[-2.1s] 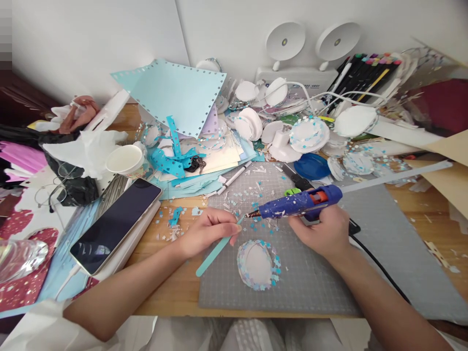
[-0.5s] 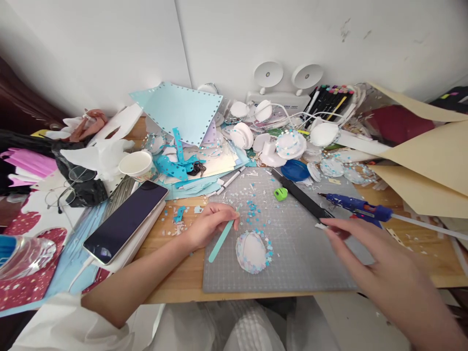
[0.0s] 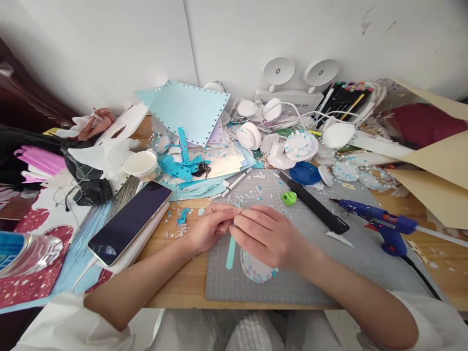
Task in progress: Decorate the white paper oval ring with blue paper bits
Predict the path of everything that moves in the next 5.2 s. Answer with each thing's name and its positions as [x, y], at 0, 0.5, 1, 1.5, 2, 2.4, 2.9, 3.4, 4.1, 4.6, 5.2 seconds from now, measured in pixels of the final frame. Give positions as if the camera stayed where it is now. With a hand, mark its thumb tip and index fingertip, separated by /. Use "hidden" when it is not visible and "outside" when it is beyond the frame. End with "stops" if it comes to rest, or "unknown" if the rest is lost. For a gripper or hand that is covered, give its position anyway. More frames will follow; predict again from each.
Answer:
teal tweezers: [233, 245] [288, 194] [277, 203] [276, 203] [274, 203] [269, 206] [289, 184] [295, 185] [294, 186] [289, 189] [283, 193]
white paper oval ring with blue bits: [258, 265] [258, 265] [258, 265] [258, 265] [258, 265] [258, 265] [258, 265] [258, 265] [258, 253] [256, 251] [262, 251]
left hand: [240, 210]/[221, 224] [255, 238]/[240, 247] [255, 239]/[242, 249] [254, 238]/[242, 248] [254, 238]/[240, 247] [254, 240]/[240, 249] [254, 239]/[239, 248] [258, 239]/[240, 246] [269, 280]/[269, 235] [265, 272]/[269, 235] [267, 281]/[274, 229]
right hand: [241, 232]/[234, 232] [283, 197]/[285, 196] [273, 207]/[274, 208] [271, 207]/[271, 207] [271, 202]/[271, 205] [265, 204]/[266, 207] [284, 185]/[285, 185] [282, 185]/[289, 186] [281, 186]/[287, 185] [277, 189]/[282, 188] [274, 192]/[277, 192]

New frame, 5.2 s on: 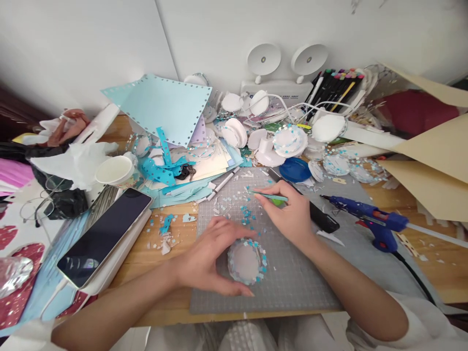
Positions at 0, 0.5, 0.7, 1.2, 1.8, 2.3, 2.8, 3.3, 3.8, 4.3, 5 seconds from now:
teal tweezers: [269, 196] [262, 196] [259, 197] [265, 193] [262, 197] [266, 209] [266, 212] [266, 209] [265, 210] [268, 209] [271, 217]
left hand: [251, 295]/[259, 237] [223, 221]/[233, 222] [220, 216]/[228, 220] [222, 216]/[228, 224] [224, 218]/[230, 229] [228, 216]/[229, 218] [229, 216]/[227, 218] [230, 217]/[228, 218] [230, 217]/[229, 217] [230, 217]/[232, 220] [224, 219]/[221, 241]
right hand: [259, 195]/[263, 195] [254, 196]/[255, 198] [253, 197]/[252, 199] [256, 195]/[259, 195] [254, 195]/[258, 197] [256, 211]/[267, 210] [254, 215]/[265, 213] [255, 213]/[266, 211] [255, 214]/[266, 212] [258, 211]/[267, 211] [253, 217]/[261, 217]

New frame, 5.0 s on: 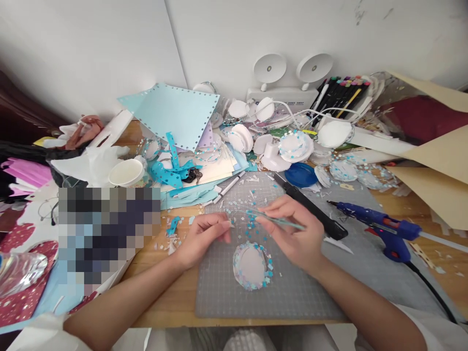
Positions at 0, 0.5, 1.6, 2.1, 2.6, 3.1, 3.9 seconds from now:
teal tweezers: [278, 220] [267, 213] [285, 216] [278, 221] [278, 218] [276, 216] [275, 227]
left hand: [231, 221]/[227, 242] [219, 218]/[197, 243] [234, 218]/[237, 228] [239, 224]/[242, 228] [240, 227]/[243, 232] [240, 229]/[244, 233] [234, 224]/[241, 233]
right hand: [260, 219]/[268, 220] [258, 214]/[262, 215] [270, 215]/[281, 218] [265, 222]/[275, 224] [266, 219]/[276, 221] [266, 218]/[275, 218] [265, 226]/[270, 233]

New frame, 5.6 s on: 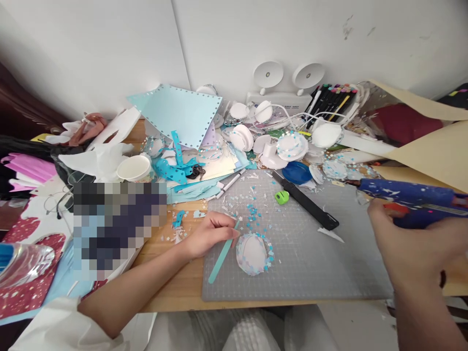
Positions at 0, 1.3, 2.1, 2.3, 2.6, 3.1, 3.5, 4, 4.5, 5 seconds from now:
blue hot glue gun: [420, 197] [285, 197] [284, 195] [284, 196] [284, 196] [380, 189] [387, 217] [383, 216] stops
teal tweezers: [223, 254] [223, 253] [224, 252] [224, 253] [224, 253] [224, 254] [225, 254] [233, 252] [240, 248] [282, 185]
left hand: [239, 234]/[230, 248] [239, 236]/[226, 248] [240, 236]/[223, 245] [239, 236]/[224, 245] [240, 236]/[221, 244] [240, 236]/[227, 249] [240, 234]/[231, 249] [240, 225]/[228, 243] [236, 215]/[220, 232] [248, 246]/[239, 259]
right hand: [365, 202]/[406, 206] [280, 205]/[295, 216] [281, 206]/[291, 215] [281, 206]/[290, 215] [282, 206]/[290, 213] [347, 200]/[366, 196] [366, 227]/[390, 233] unknown

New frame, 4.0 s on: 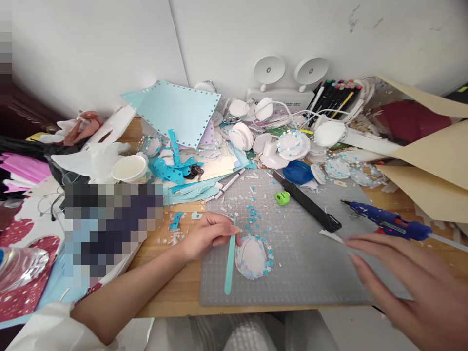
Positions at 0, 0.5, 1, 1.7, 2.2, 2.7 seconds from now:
teal tweezers: [231, 257] [238, 253] [283, 187] [266, 203] [265, 203] [261, 205]
left hand: [239, 229]/[227, 247] [234, 218]/[218, 236] [247, 250]/[238, 263] [243, 245]/[233, 250] stops

